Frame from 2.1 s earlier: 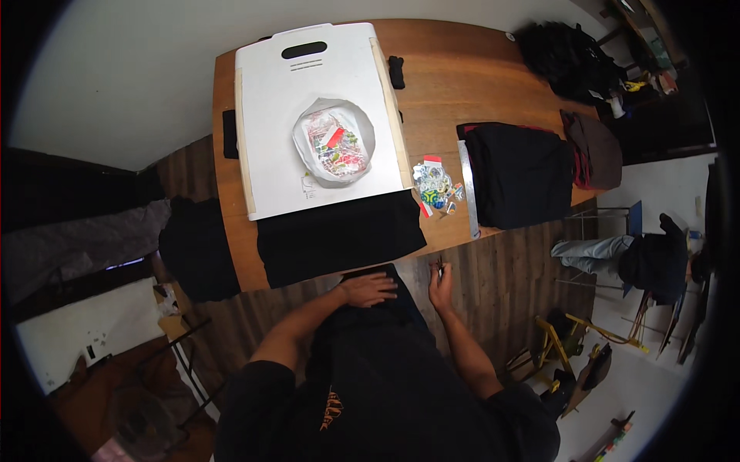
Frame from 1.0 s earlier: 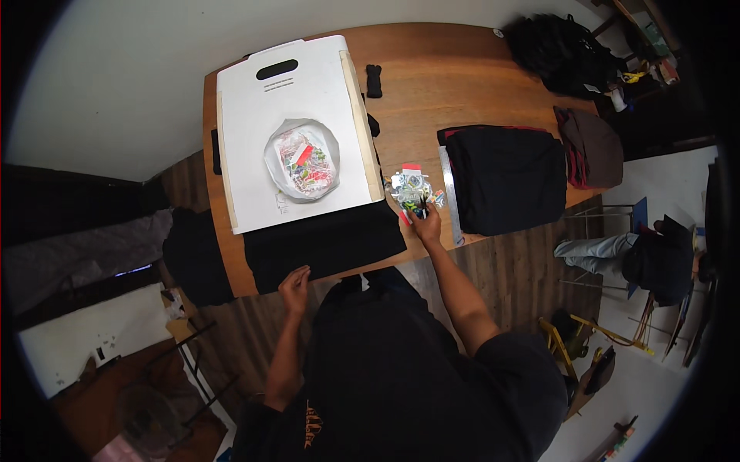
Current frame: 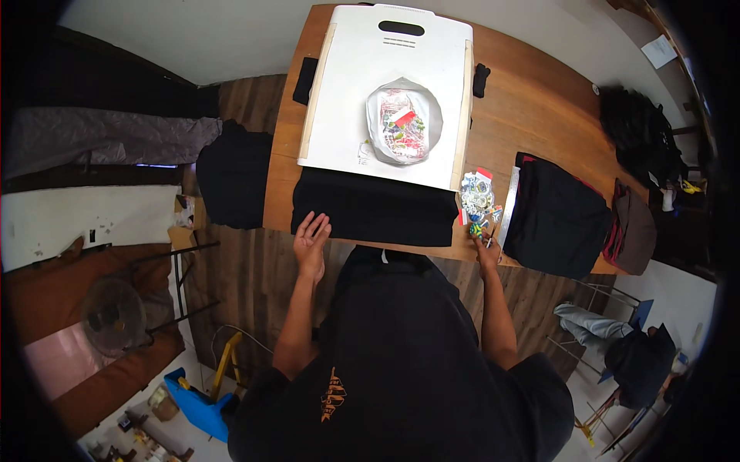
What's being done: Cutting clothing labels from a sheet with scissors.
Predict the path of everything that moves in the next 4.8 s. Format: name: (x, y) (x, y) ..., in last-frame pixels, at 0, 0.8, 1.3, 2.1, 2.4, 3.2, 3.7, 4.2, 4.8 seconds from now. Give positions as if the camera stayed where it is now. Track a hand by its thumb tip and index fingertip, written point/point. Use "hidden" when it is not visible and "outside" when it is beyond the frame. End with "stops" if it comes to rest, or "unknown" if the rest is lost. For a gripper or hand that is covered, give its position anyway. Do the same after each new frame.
black-handled scissors: (491, 238) (502, 218) (441, 149) (425, 168) (420, 167) stops
blue and yellow patterned label: (475, 229) (494, 189) (411, 117) (401, 125) stops
left hand: (322, 225)/(309, 209) (235, 207)/(243, 211) (401, 139)/(397, 111) (396, 142)/(400, 128) (394, 146)/(395, 126) (388, 148)/(387, 129) (388, 147)/(387, 127) unknown
right hand: (469, 229)/(476, 229) (484, 200)/(495, 198) (409, 141)/(426, 120) (426, 167)/(404, 168) (423, 170)/(400, 176) (423, 167)/(398, 173) (425, 167)/(398, 175) (430, 166)/(401, 172) (421, 170)/(402, 182)

